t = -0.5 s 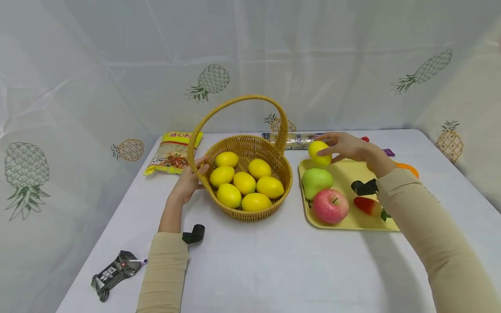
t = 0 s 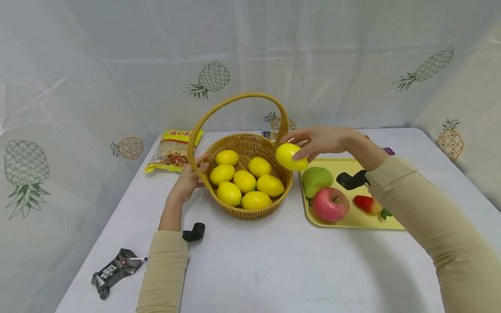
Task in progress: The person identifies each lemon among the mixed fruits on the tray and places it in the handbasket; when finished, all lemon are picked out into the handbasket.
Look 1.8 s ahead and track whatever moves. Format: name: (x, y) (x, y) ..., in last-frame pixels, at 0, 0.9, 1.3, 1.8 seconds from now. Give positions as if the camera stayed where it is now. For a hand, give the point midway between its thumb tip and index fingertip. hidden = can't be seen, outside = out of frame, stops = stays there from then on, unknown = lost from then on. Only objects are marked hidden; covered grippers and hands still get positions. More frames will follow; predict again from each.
yellow lemon: (291, 156) (242, 153) (242, 161) (245, 160)
right hand: (290, 151) (237, 147) (240, 153) (245, 147)

